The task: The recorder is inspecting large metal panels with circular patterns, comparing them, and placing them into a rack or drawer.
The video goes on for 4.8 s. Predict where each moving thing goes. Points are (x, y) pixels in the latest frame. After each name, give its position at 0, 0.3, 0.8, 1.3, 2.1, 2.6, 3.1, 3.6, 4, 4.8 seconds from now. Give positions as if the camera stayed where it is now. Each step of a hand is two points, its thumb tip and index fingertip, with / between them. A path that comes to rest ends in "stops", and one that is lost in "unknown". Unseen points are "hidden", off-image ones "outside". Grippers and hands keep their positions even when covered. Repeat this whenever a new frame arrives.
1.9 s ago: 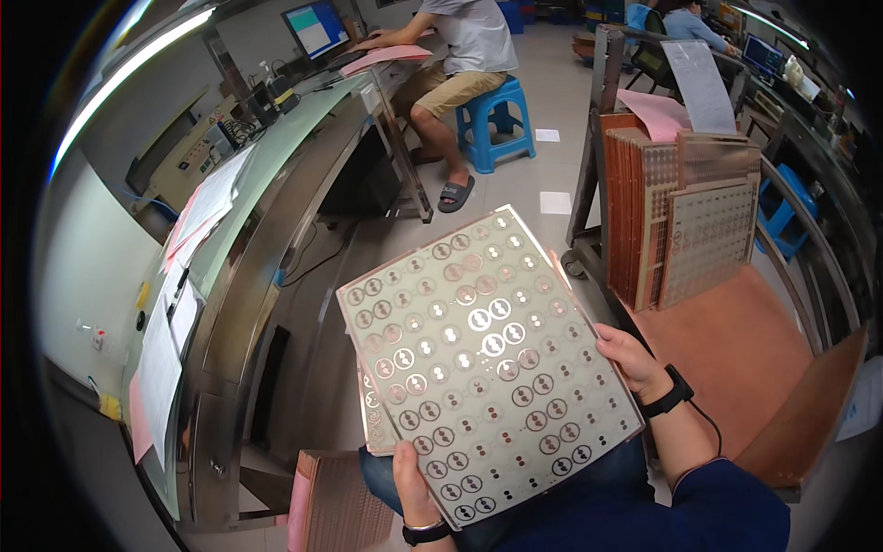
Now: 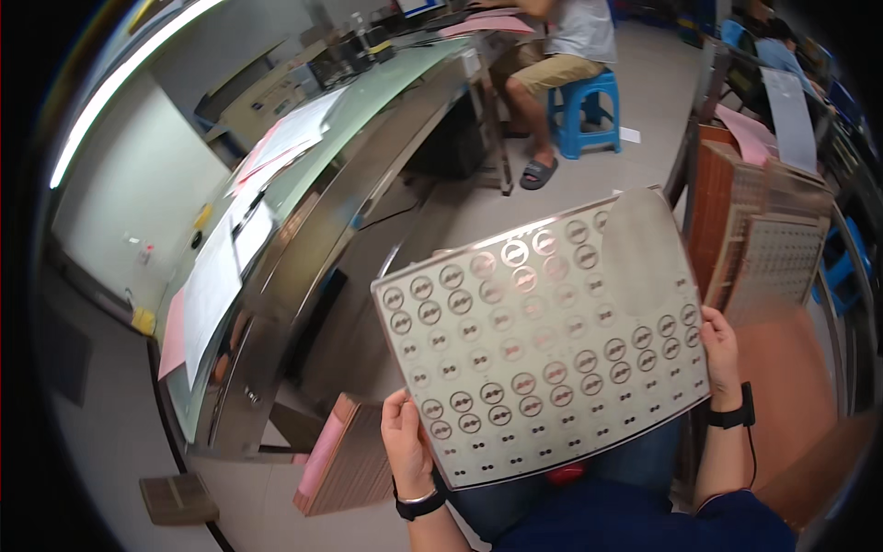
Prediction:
copper-patterned panel: (545, 338) (535, 424) (534, 370) (594, 348) (598, 341) (566, 335) (631, 321) hidden (841, 341) (782, 258)
copper-patterned panel: (486, 257) (486, 257) (486, 257) (486, 257) (486, 257) (486, 257) (486, 257) (563, 315) (564, 316) (542, 319)
left hand: (405, 403)/(410, 395) (420, 409)/(412, 404) (425, 412)/(438, 390) (423, 413)/(427, 394) (420, 416)/(418, 397) (427, 413)/(423, 394) (425, 392)/(421, 369) (430, 359)/(432, 341) (443, 368)/(444, 348) (421, 389)/(423, 374)
right hand: (701, 323)/(692, 309) (722, 290)/(717, 273) (701, 299)/(685, 283) (698, 300)/(685, 281) (690, 321)/(668, 320) (693, 327)/(676, 314) (682, 329)/(674, 314) (828, 365)/(831, 343) (771, 372)/(767, 370) (721, 297)/(741, 289)

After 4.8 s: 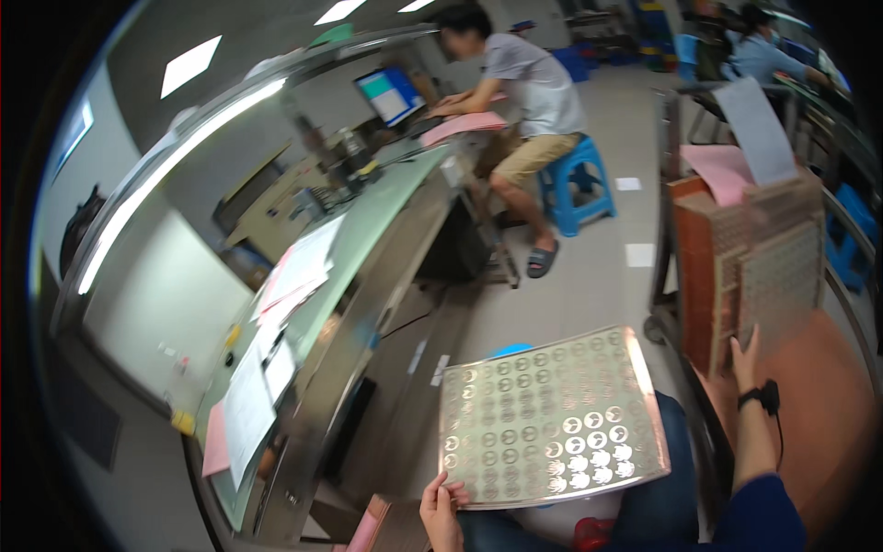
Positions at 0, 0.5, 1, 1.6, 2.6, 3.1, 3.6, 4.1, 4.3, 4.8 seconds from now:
copper-patterned panel: (549, 417) (548, 419) (531, 414) (543, 404) (552, 379) (555, 427) (542, 422) (566, 454) (547, 469) (513, 420)
left hand: (444, 489)/(446, 476) (449, 478)/(446, 471) (421, 488)/(422, 471) (445, 480)/(453, 456) (501, 502)/(505, 479) (457, 514)/(460, 495) (409, 507)/(410, 493) (427, 492)/(420, 480) (421, 490)/(428, 470) (460, 499)/(466, 478)
right hand: (736, 340)/(755, 325) (627, 397)/(624, 371) (640, 380)/(643, 351) (674, 386)/(658, 376) (640, 425)/(628, 404) (719, 380)/(694, 371) (697, 396)/(686, 377) (697, 385)/(688, 360) (672, 403)/(648, 399) (654, 413)/(632, 407)

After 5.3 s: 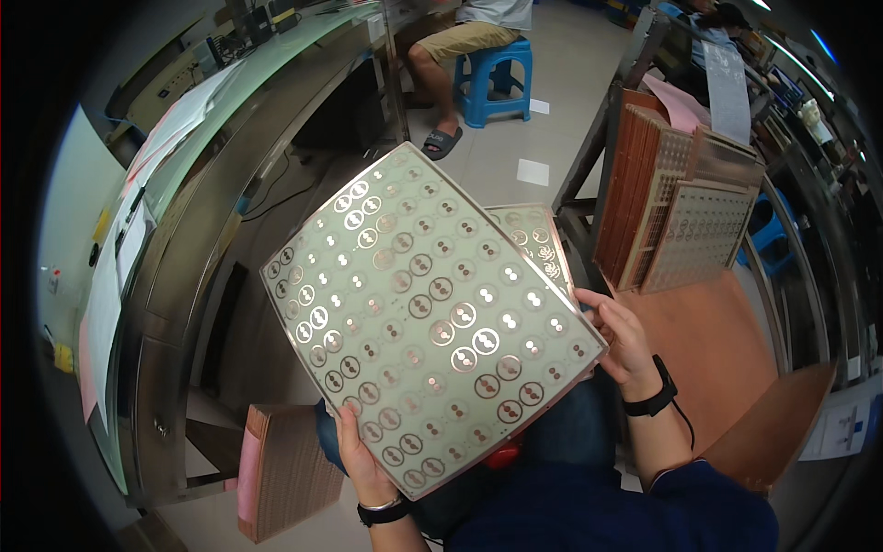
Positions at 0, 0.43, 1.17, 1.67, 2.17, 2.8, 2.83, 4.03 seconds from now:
copper-patterned panel: (428, 315) (453, 309) (499, 306) (503, 301) (431, 250) (481, 202) (502, 197) (697, 234)
copper-patterned panel: (535, 246) (535, 246) (535, 246) (535, 246) (535, 246) (535, 246) (535, 246) (466, 310)
left hand: (344, 407)/(351, 382) (359, 412)/(364, 383) (315, 349)/(296, 322) (346, 362)/(354, 328) (333, 365)/(320, 332) (352, 332)/(356, 302) (355, 329)/(358, 300) (332, 371)/(344, 368)
right hand: (605, 302)/(578, 294) (598, 277)/(571, 274) (631, 220)/(632, 203) (612, 248)/(605, 230) (575, 363)/(542, 320) (583, 350)/(567, 317) (608, 342)/(592, 309) (629, 270)/(634, 252)

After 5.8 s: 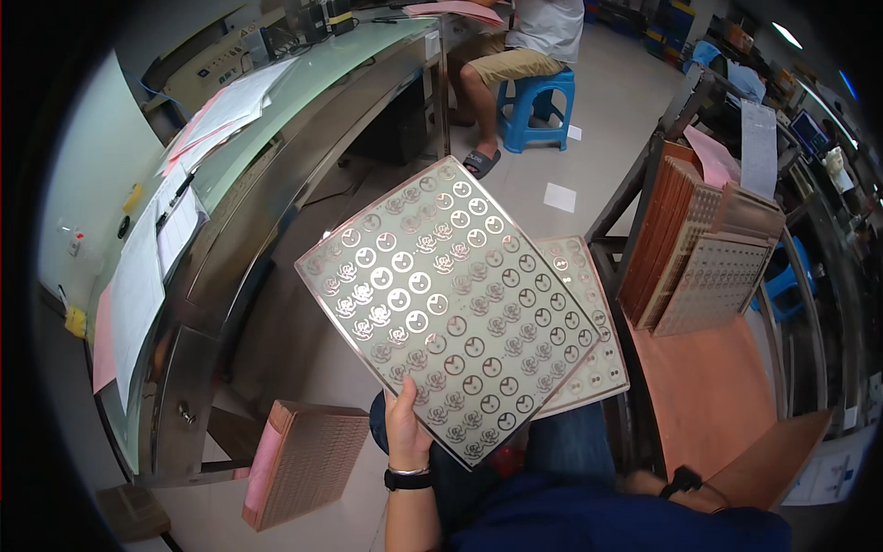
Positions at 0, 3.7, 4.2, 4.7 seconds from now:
copper-patterned panel: (448, 306) (466, 341) stops
left hand: (409, 378)/(411, 355) outside outside (384, 529)/(390, 527)
right hand: (618, 486)/(621, 492) (620, 514)/(615, 513) (608, 509)/(600, 510) (610, 449)/(602, 454)

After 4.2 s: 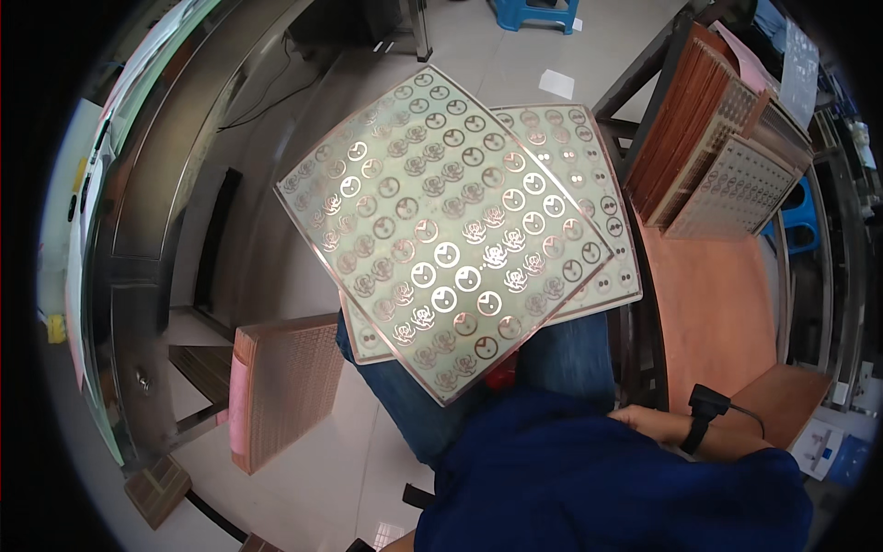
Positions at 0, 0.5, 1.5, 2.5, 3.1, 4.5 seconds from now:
copper-patterned panel: (441, 230) (441, 230) (418, 216) (455, 105) (492, 228) (583, 271)
left hand: (445, 498)/(449, 500) (370, 456)/(376, 453) (325, 320)/(321, 287) (326, 340)/(347, 278) (313, 354)/(316, 322) (317, 323)/(306, 286)
right hand: (606, 440)/(597, 438) (614, 371)/(605, 375) (584, 220)/(580, 190) (550, 260)/(525, 232) (694, 241)/(669, 216) (679, 244)/(647, 230)

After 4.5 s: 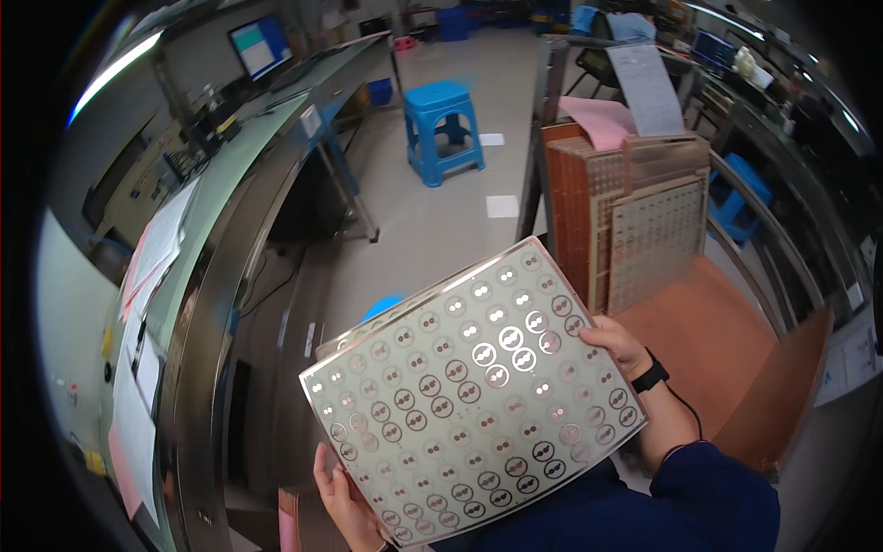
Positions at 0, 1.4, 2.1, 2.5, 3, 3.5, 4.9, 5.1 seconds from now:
copper-patterned panel: (476, 393) (661, 237) (653, 248) stops
copper-patterned panel: (379, 317) (449, 372) (439, 376) (441, 368) (448, 369) (461, 383) (427, 357) (410, 324)
left hand: (339, 469)/(326, 447) (354, 458)/(345, 446) (354, 448)/(349, 438) (342, 459)/(341, 444) (332, 468)/(333, 463) (328, 466)/(317, 449) (338, 485)/(356, 443) (390, 469)/(389, 441)
right hand: (585, 329)/(559, 331) (610, 285)/(637, 263) (529, 342)/(522, 315) (566, 302)/(560, 282) (598, 292)/(585, 278) (591, 290)/(587, 284) (534, 333)/(510, 315) (516, 366)/(496, 339)

